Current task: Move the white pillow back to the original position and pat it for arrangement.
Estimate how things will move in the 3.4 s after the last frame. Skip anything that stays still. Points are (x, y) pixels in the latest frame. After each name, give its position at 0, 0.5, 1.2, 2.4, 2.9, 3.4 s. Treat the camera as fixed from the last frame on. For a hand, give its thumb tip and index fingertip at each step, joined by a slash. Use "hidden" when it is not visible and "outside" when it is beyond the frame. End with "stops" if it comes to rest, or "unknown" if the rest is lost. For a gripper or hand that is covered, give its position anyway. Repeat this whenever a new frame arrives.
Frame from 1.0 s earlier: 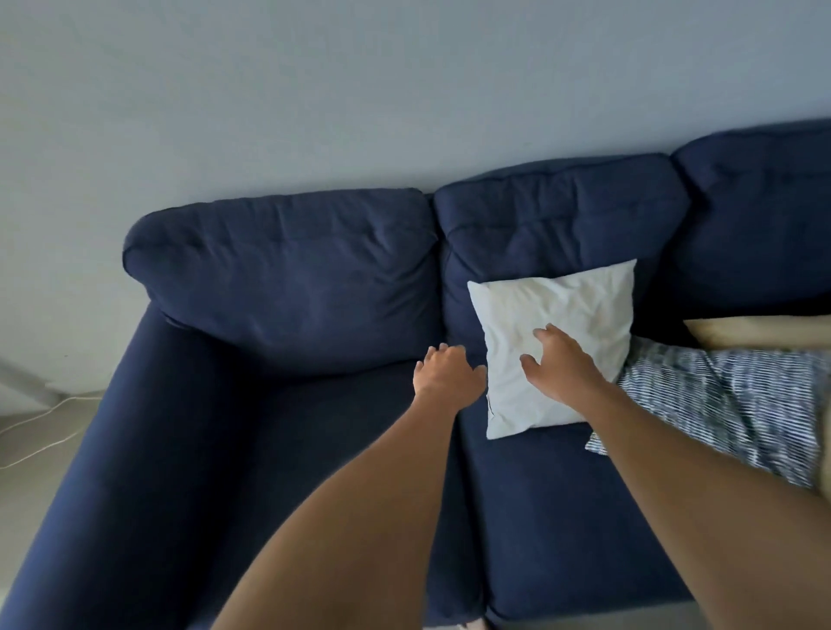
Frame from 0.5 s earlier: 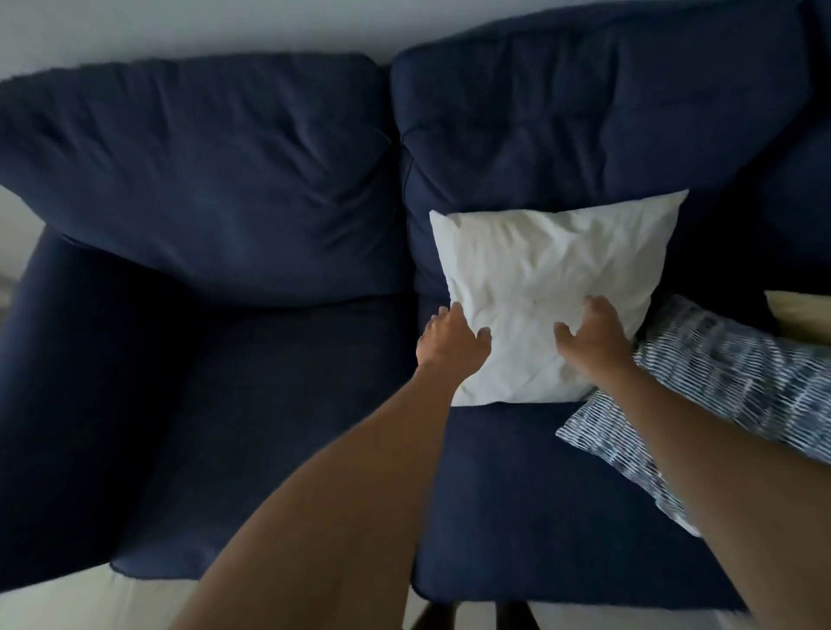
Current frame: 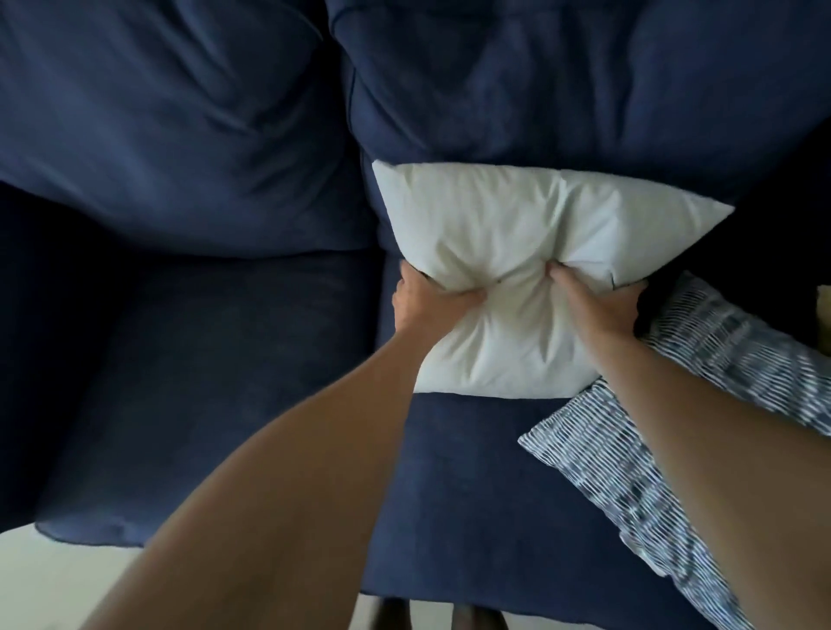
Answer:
white square pillow: (519, 281) (396, 205) (117, 250) (169, 256) (136, 246) (158, 246)
left hand: (490, 288)/(422, 266) (301, 210)/(279, 215) (6, 251)/outside (50, 219)/(46, 211) outside (15, 215)/(22, 198)
right hand: (556, 263)/(625, 279) (395, 179)/(485, 165) (63, 224)/(139, 226) (134, 230)/(196, 221) (137, 236)/(161, 216) (153, 237)/(185, 219)

